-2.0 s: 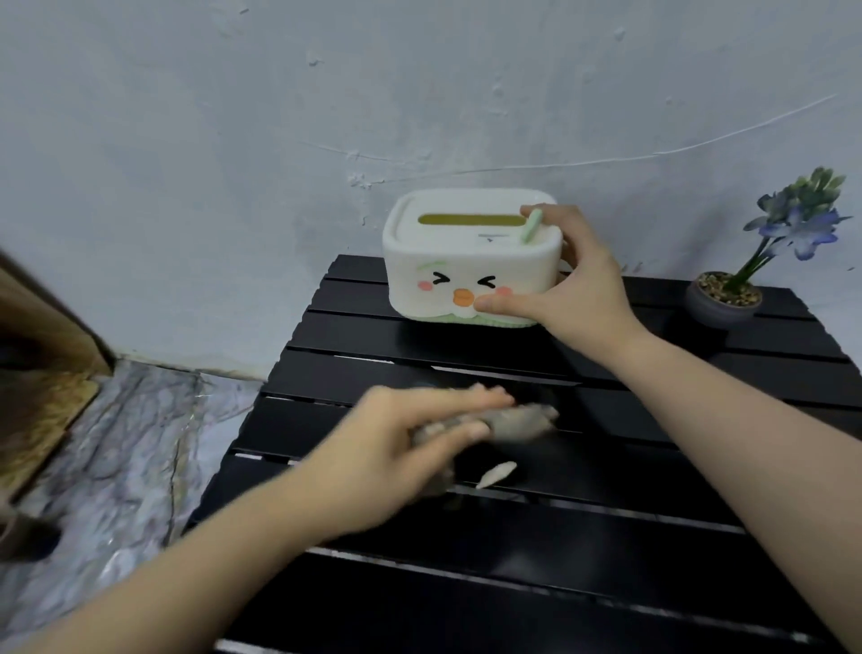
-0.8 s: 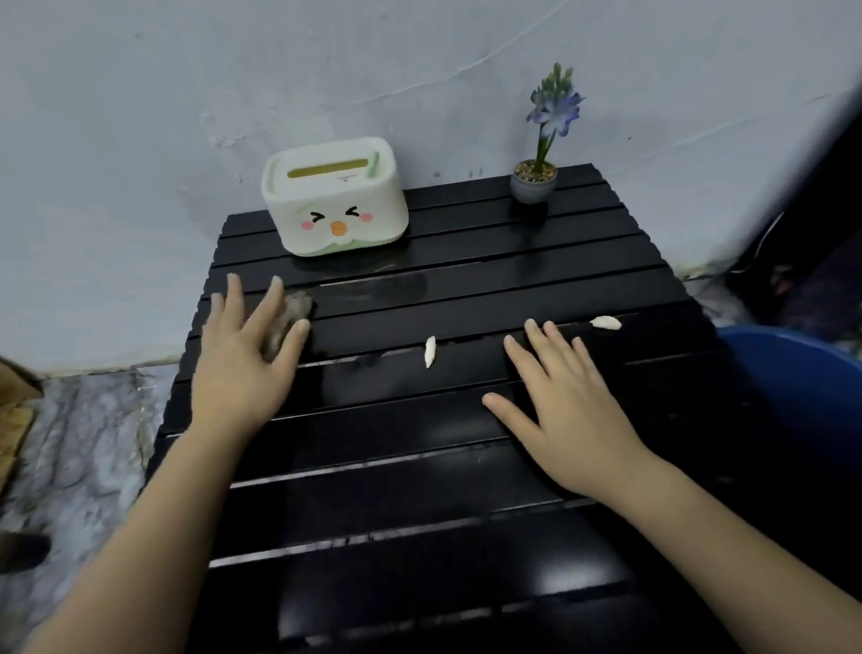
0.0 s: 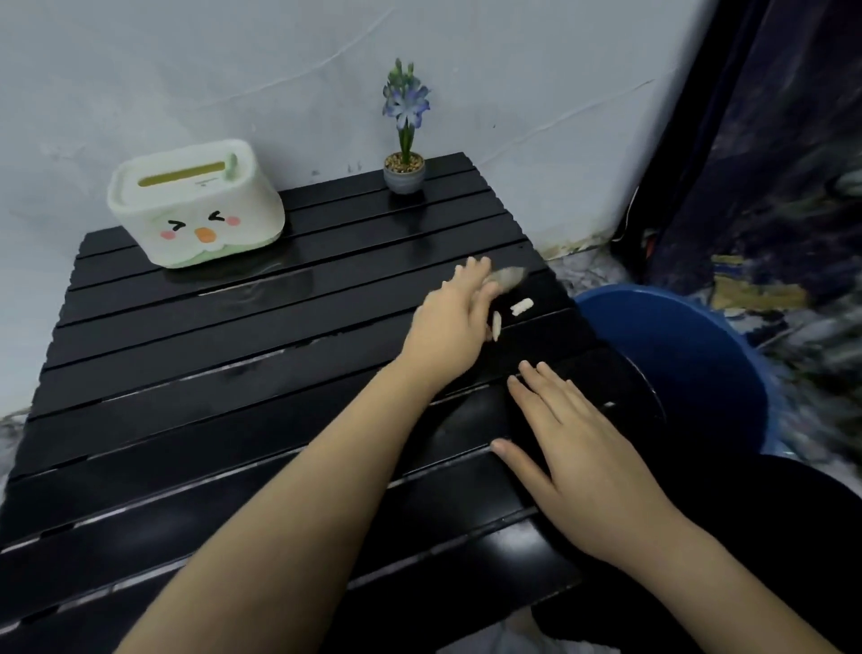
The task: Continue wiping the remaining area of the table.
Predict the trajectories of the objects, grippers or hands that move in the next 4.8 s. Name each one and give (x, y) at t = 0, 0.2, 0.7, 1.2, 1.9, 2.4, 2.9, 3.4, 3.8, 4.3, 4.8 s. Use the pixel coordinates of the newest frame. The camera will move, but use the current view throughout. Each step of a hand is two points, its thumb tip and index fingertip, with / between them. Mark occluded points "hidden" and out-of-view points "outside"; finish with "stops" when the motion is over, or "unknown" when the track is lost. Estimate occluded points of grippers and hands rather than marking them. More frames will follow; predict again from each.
grey-brown woven cloth: (493, 285) (366, 276) (473, 298) (630, 292) (509, 236) (639, 245) (592, 310) (450, 304) (596, 549) (267, 389) outside
left hand: (488, 286)/(485, 261) (371, 294)/(359, 257) (473, 320)/(453, 284) (629, 300)/(627, 281) (510, 247)/(498, 246) (628, 245)/(644, 246) (584, 321)/(596, 304) (453, 331)/(448, 298) (570, 578)/(593, 533) (273, 406)/(274, 372) outside
right hand: (495, 437)/(505, 368) (532, 442)/(547, 372) (602, 464)/(611, 394) (597, 462)/(615, 394) (599, 459)/(611, 393) (595, 456)/(613, 389) (596, 457)/(614, 391) (615, 452)/(616, 402) (647, 462)/(619, 408) (472, 440)/(458, 401) (436, 451)/(439, 410)

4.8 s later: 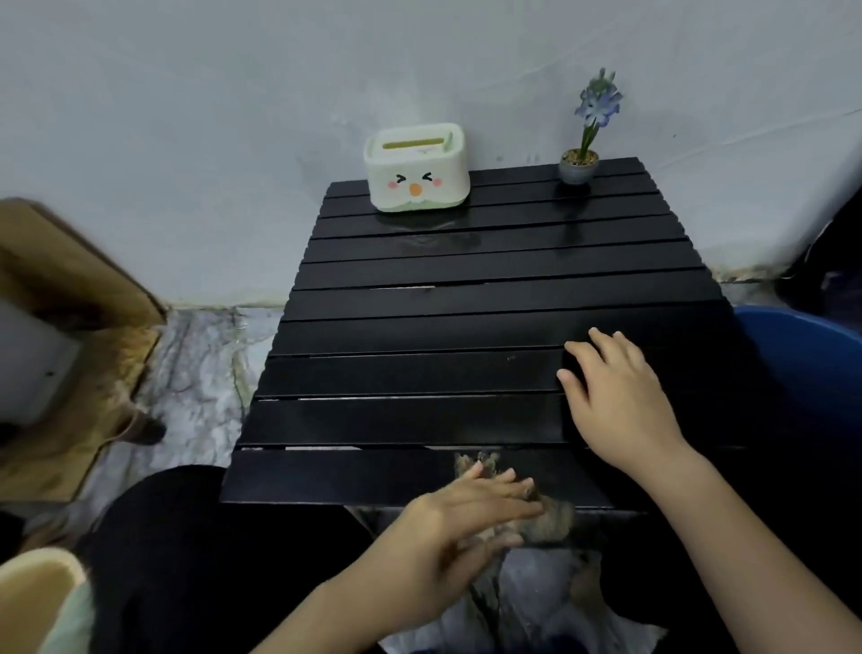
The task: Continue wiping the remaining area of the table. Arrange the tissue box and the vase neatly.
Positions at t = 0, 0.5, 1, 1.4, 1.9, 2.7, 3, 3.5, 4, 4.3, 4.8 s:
white tissue box with cartoon face: (416, 169) (416, 169) (416, 169) (416, 169) (416, 169) (416, 169) (416, 169) (415, 163) (413, 223) (406, 241) (403, 241)
grey-brown woven cloth: (519, 506) (316, 407) (318, 400) (323, 428) (296, 437) (321, 392) stops
left hand: (513, 528)/(536, 494) (313, 405)/(326, 372) (314, 390)/(309, 390) (300, 387)/(287, 380) (376, 420)/(347, 366) (378, 186)/(376, 163) (401, 184)/(343, 127) (409, 177)/(381, 133) (401, 247)/(363, 188) (395, 273)/(351, 215) (374, 202)/(346, 177)
right hand: (568, 372)/(573, 348) (477, 389)/(491, 357) (465, 391)/(484, 358) (464, 391)/(483, 359) (463, 392)/(483, 359) (433, 199)/(447, 147) (420, 183)/(456, 101) (427, 183)/(449, 105) (429, 254)/(460, 161) (423, 271)/(449, 184) (487, 209)/(512, 152)

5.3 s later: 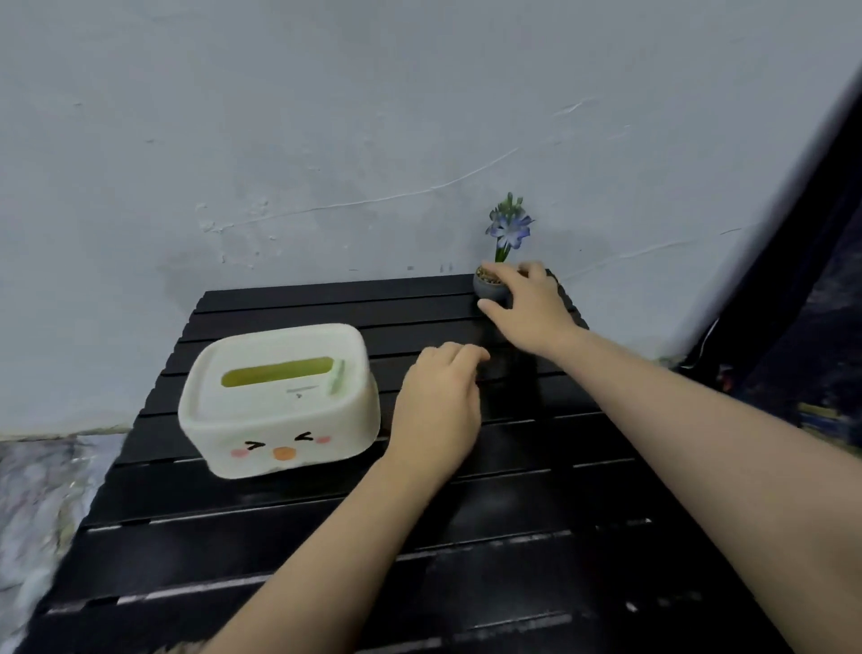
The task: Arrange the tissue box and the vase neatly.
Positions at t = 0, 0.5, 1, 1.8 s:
small grey vase with blue flowers: (493, 285) (490, 288) (450, 359) (425, 389)
left hand: (470, 377)/(485, 357) (483, 388)/(471, 364) (425, 482)/(421, 469) (390, 544)/(386, 524)
right hand: (483, 300)/(485, 266) (478, 299)/(475, 274) (436, 383)/(430, 344) (402, 426)/(397, 374)

